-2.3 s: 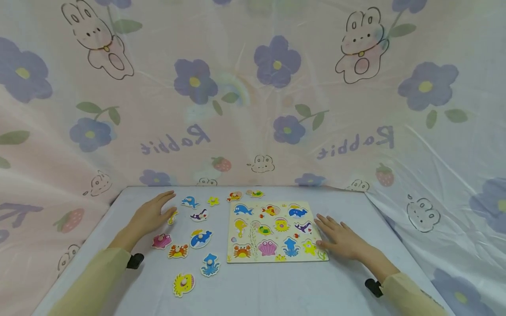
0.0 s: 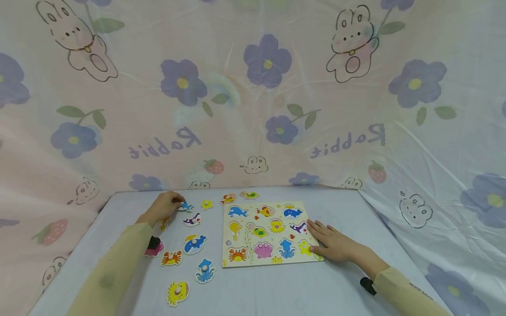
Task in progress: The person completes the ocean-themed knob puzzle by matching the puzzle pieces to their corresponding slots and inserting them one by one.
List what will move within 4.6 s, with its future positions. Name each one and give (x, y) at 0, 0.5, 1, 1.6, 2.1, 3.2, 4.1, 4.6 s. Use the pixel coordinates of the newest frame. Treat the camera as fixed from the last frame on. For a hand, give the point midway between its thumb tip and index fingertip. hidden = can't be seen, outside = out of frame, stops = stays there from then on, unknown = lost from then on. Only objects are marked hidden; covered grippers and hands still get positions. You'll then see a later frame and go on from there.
light blue dolphin puzzle piece: (186, 207) (196, 202) (217, 200) (235, 208) (241, 211) stops
left hand: (184, 204) (194, 201) (215, 200) (233, 208) (240, 210) (240, 212) (231, 199) (228, 195)

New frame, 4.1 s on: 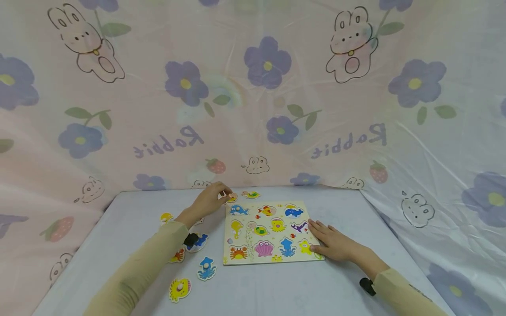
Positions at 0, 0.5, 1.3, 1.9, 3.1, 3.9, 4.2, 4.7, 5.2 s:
red and yellow fish puzzle piece: (231, 197) (231, 197) (232, 197) (232, 197) (262, 200) (269, 209) stops
left hand: (232, 198) (230, 194) (232, 198) (232, 197) (264, 200) (271, 210) stops

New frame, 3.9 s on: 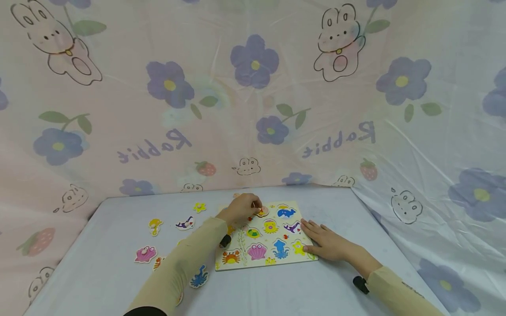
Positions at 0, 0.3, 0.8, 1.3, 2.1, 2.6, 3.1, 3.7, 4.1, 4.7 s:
dark blue whale puzzle piece: (189, 247) (189, 247) (189, 247) (189, 247) (189, 247) (189, 247) (189, 247) (188, 246) (189, 246) (210, 232)
left hand: (263, 211) (263, 212) (263, 213) (264, 209) (234, 202) (204, 226) (190, 244) (188, 248) (190, 248) (211, 233)

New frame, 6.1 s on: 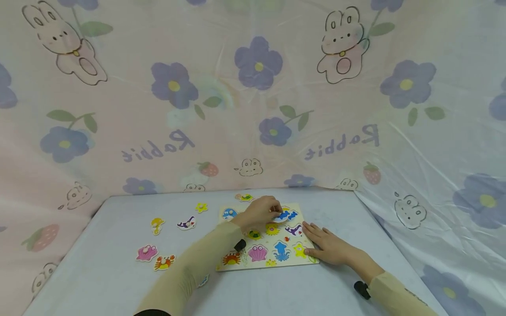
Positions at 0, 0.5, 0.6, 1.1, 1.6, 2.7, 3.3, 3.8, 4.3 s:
left hand: (284, 216) (291, 213) (291, 213) (292, 214) (293, 214) (254, 203) (209, 209) (169, 217) (156, 226)

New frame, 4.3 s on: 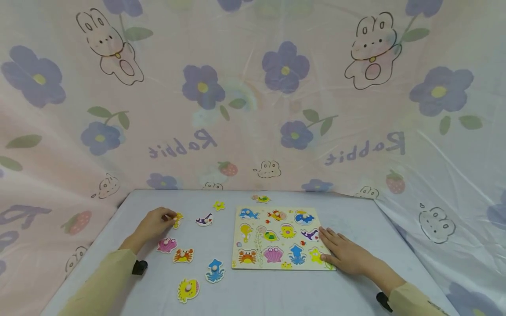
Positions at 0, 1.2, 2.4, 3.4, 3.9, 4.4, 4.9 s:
yellow seahorse puzzle piece: (177, 219) (181, 218) (223, 220) (247, 230) stops
left hand: (176, 220) (179, 220) (224, 222) (247, 234) (247, 235) (247, 233) (253, 213)

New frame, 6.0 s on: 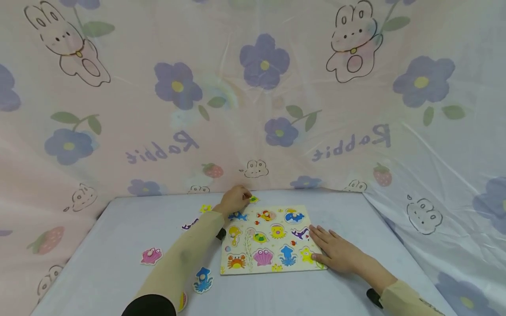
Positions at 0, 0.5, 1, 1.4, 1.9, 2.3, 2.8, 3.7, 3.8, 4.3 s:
green turtle puzzle piece: (252, 199) (253, 200) (254, 199) (257, 200) (257, 215) (259, 231) (259, 236) stops
left hand: (252, 201) (253, 200) (254, 199) (257, 200) (257, 215) (260, 231) (262, 237) (261, 239) (261, 238) (257, 227)

